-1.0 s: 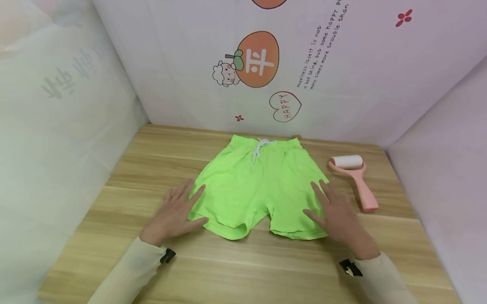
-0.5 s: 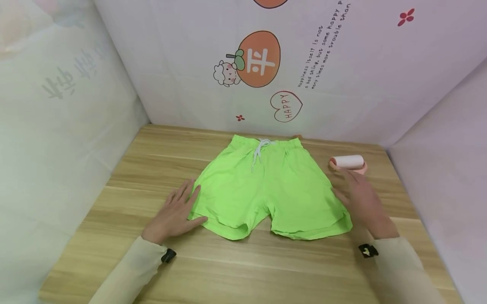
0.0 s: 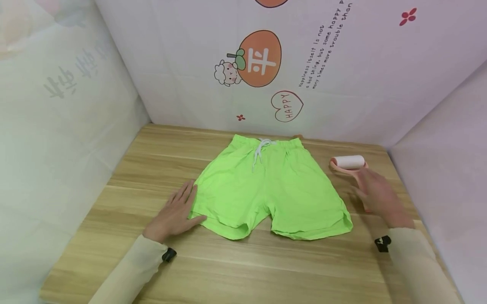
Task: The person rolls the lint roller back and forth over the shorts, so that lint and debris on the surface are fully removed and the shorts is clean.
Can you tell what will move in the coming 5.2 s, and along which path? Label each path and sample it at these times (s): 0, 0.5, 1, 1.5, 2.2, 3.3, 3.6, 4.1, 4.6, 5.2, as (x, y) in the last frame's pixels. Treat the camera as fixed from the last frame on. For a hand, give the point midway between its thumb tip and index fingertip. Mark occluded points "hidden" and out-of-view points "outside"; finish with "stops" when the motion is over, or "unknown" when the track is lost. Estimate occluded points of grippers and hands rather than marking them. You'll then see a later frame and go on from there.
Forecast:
pink lint roller: (355, 171) (355, 171) (353, 169) (334, 159) (268, 153) (196, 183) (196, 186) (213, 180) (230, 177) (264, 170)
left hand: (205, 201) (205, 200) (204, 201) (191, 200) (184, 202) stops
right hand: (359, 184) (366, 182) (369, 178) (352, 165) (285, 153) (212, 175) (210, 180) (228, 174) (247, 171) (281, 166)

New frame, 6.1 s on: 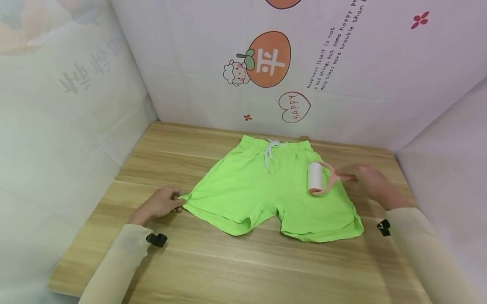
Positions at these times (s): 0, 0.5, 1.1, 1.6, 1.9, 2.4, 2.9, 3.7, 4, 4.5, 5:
pink lint roller: (326, 177) (347, 183) (344, 168) (272, 155) (236, 159) (211, 170) (223, 165) (246, 156) (259, 154) (289, 153) (324, 161)
right hand: (345, 177) (368, 183) (364, 163) (286, 148) (251, 151) (226, 161) (237, 161) (260, 151) (275, 149) (307, 148) (343, 157)

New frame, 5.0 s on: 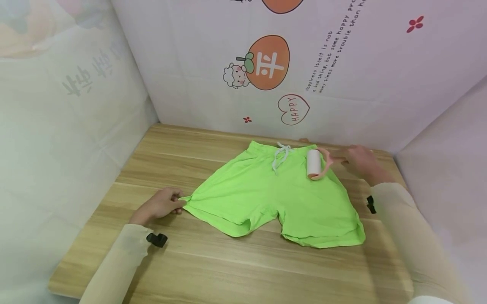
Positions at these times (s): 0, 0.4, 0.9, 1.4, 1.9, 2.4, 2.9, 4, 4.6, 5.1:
pink lint roller: (323, 162) (329, 166) (351, 166) (313, 145) (269, 149) (257, 150) (256, 149) (318, 151) (345, 153) (305, 160)
neon green shorts: (278, 189) (280, 191) (280, 192) (279, 192) (278, 192) (278, 193) (277, 194) (281, 194) (283, 202) (283, 201)
right hand: (342, 158) (350, 162) (373, 161) (331, 140) (284, 142) (273, 144) (272, 144) (334, 148) (364, 149) (325, 154)

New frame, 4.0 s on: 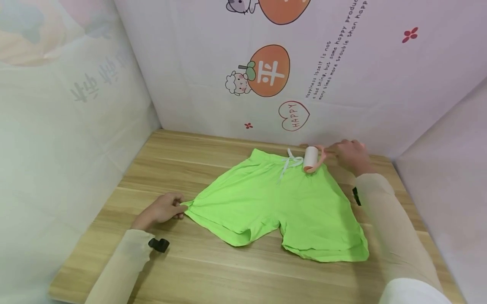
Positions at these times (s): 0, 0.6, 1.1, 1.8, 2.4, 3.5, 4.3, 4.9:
pink lint roller: (318, 155) (344, 158) (305, 165) (262, 205) (267, 218) (351, 196) (316, 203) (300, 229)
right hand: (334, 153) (363, 154) (325, 159) (277, 191) (283, 203) (373, 191) (337, 192) (316, 215)

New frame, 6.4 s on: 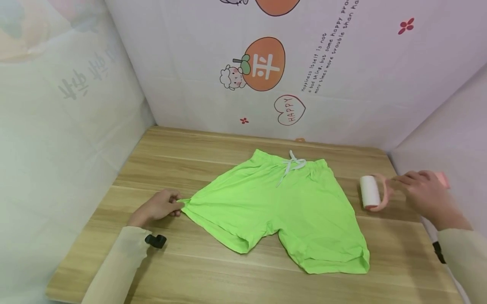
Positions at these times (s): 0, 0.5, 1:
pink lint roller: (380, 189) (377, 159) (368, 162)
right hand: (403, 188) (397, 164) (385, 166)

